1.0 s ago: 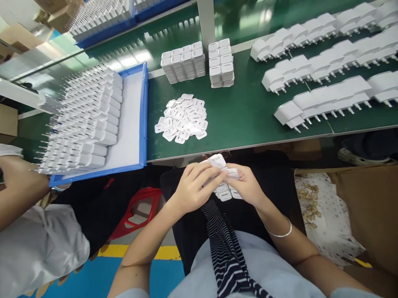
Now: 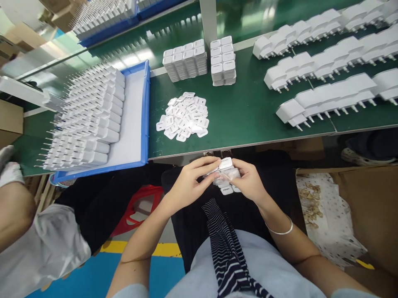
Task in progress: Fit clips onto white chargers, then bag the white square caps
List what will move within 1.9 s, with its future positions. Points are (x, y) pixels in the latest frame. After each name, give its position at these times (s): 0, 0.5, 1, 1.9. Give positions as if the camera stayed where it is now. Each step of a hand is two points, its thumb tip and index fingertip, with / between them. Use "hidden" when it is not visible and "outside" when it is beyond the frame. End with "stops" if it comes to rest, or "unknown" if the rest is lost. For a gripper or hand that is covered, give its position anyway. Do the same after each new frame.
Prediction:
white square caps in clear plastic: (225, 175) (225, 173) (223, 180) (223, 184)
right hand: (220, 177)/(218, 170) (223, 178)/(215, 169) (220, 184)/(217, 180) (217, 186)/(217, 184)

